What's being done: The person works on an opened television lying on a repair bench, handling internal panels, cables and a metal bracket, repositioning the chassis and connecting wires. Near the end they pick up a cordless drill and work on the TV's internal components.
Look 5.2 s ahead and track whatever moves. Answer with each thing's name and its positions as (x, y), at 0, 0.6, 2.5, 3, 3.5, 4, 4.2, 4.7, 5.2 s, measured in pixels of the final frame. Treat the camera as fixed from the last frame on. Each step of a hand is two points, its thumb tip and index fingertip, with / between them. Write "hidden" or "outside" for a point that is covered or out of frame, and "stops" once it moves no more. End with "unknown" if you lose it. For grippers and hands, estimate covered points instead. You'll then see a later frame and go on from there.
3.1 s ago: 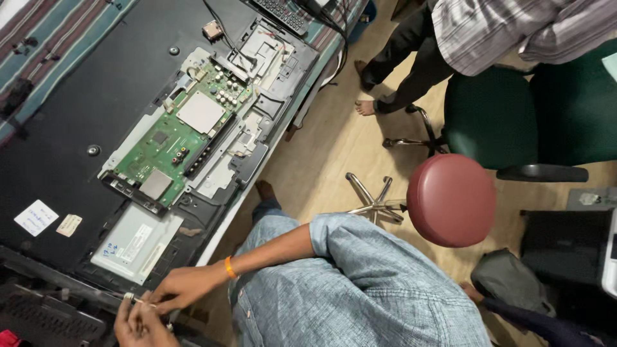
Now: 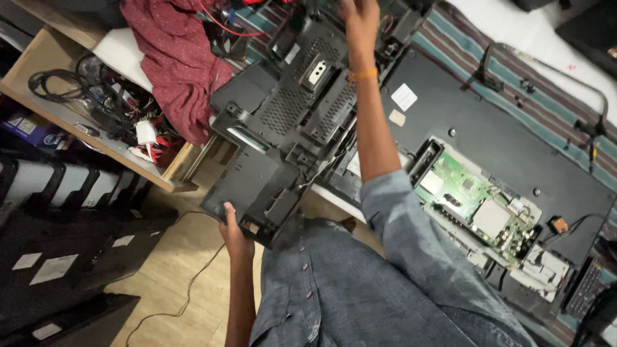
black plastic TV back cover: (313, 96) (336, 97) (491, 138) (482, 152) (471, 143) (536, 154) (559, 157) (539, 209) (488, 269)
red and white speaker wires with connector: (323, 164) (337, 168) (511, 148) (518, 154) (525, 160) (532, 167) (531, 183) (482, 241) (434, 287)

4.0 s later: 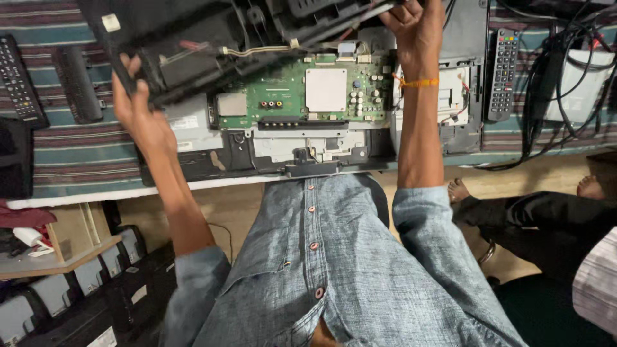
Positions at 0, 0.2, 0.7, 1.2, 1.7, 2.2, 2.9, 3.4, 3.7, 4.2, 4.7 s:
black plastic TV back cover: (289, 14) outside (337, 103) (355, 200) (361, 175) (354, 176) (341, 175) (397, 175) (406, 203) (350, 208) (283, 214)
red and white speaker wires with connector: (293, 43) (300, 73) (289, 201) (304, 263) (310, 241) (319, 252) (283, 222) (301, 225) (295, 161) hidden hidden
left hand: (146, 80)/(121, 52) (144, 132)/(128, 108) (129, 205)/(134, 186) (179, 234)/(180, 223) (178, 218)/(159, 213) (300, 259)/(308, 248) (275, 225)/(275, 211) (303, 294)/(287, 279) (333, 216)/(333, 201) unknown
right hand: outside outside (431, 168)/(429, 163) (420, 259)/(408, 273) (426, 233)/(411, 230) (422, 233)/(401, 234) (404, 227)/(395, 244) (420, 265)/(417, 252) (381, 265)/(381, 247) (274, 286)/(272, 267) (372, 301)/(401, 301)

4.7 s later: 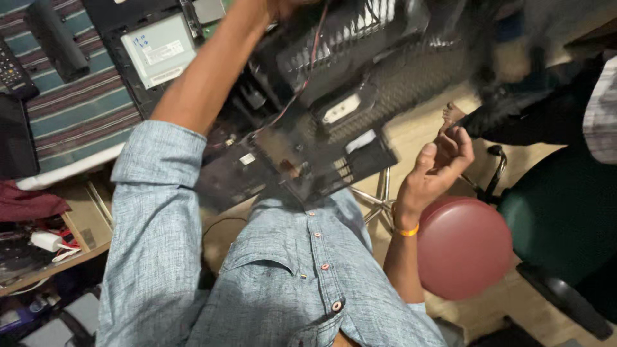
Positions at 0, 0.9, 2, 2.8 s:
black plastic TV back cover: (333, 82) (327, 98) (327, 75) (314, 82)
red and white speaker wires with connector: hidden (374, 3) outside outside
left hand: (362, 17)/(348, 15) (347, 18)/(331, 23) outside outside
right hand: (430, 147)/(455, 135) (454, 56)/(484, 29) outside outside

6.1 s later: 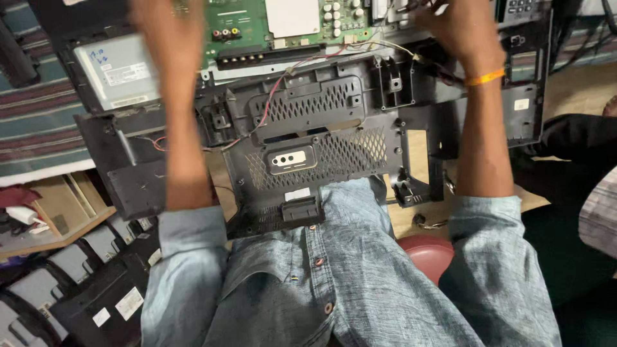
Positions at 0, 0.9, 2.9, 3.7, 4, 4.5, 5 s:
black plastic TV back cover: (307, 135) (307, 135) (314, 122) (304, 124) (300, 126) (303, 121) (303, 116)
red and white speaker wires with connector: (349, 40) (349, 40) (337, 42) (331, 40) (331, 38) (330, 32) (330, 27)
left hand: outside (179, 54)/(161, 43) (115, 126)/(99, 121) (107, 135)/(88, 116) (104, 137)/(84, 119) (106, 131)/(86, 116) (106, 129)/(87, 115)
right hand: (421, 16)/(429, 7) (395, 9)/outside (512, 31)/(517, 25) (504, 33)/(507, 22) (496, 37)/(498, 25) (499, 32)/(505, 20) (503, 27)/(509, 14)

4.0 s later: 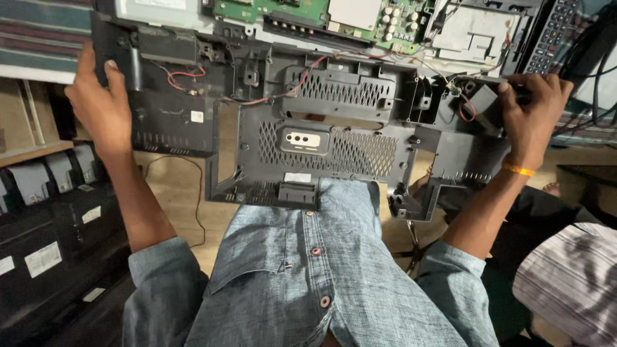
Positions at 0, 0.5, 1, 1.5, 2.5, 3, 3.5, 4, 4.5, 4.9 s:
black plastic TV back cover: (330, 123) (331, 120) (331, 116) (330, 108) (323, 110) (317, 106) (317, 104) (307, 98) (319, 110) (316, 106)
red and white speaker wires with connector: (384, 52) (383, 46) (383, 42) (385, 38) (377, 36) (367, 32) (366, 29) (361, 21) (370, 32) (368, 29)
left hand: (109, 68)/(93, 40) (113, 62)/(94, 38) (113, 60)/(95, 37) (114, 54)/(95, 30) (102, 54)/(81, 27) (84, 57)/(74, 32) (84, 56)/(66, 31) (72, 45)/(56, 24) (86, 52)/(72, 33) (86, 48)/(68, 21)
right hand: (506, 103)/(511, 93) (508, 100)/(516, 91) (511, 97)/(519, 88) (512, 82)/(519, 76) (506, 91)/(514, 81) (490, 81)/(499, 74) (491, 77)/(499, 71) (488, 75)/(498, 66) (495, 83)/(503, 71) (493, 79)/(502, 68)

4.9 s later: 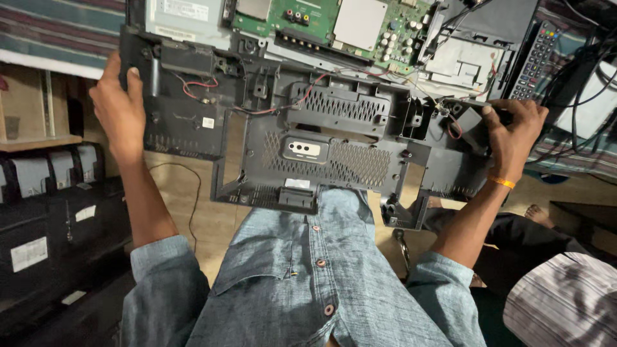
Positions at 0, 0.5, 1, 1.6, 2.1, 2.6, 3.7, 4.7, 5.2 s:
black plastic TV back cover: (330, 133) (331, 125) (330, 121) (331, 118) (331, 116) (333, 113) (335, 108) (343, 98) (337, 95)
red and white speaker wires with connector: (378, 71) (379, 62) (379, 56) (379, 52) (379, 50) (382, 47) (384, 42) (395, 33) hidden
left hand: (133, 71)/(122, 48) (130, 61)/(121, 40) (129, 55)/(121, 32) (130, 56)/(120, 31) (132, 53)/(122, 30) (133, 52)/(123, 24) (135, 45)/(127, 19) (145, 36)/(126, 12) (138, 34)/(119, 14)
right hand: (485, 118)/(493, 109) (489, 116)/(495, 104) (489, 112)/(495, 99) (488, 109)/(494, 98) (489, 106)/(495, 95) (489, 105)/(495, 92) (492, 101)/(498, 88) (502, 81)/(509, 73) (504, 86)/(512, 77)

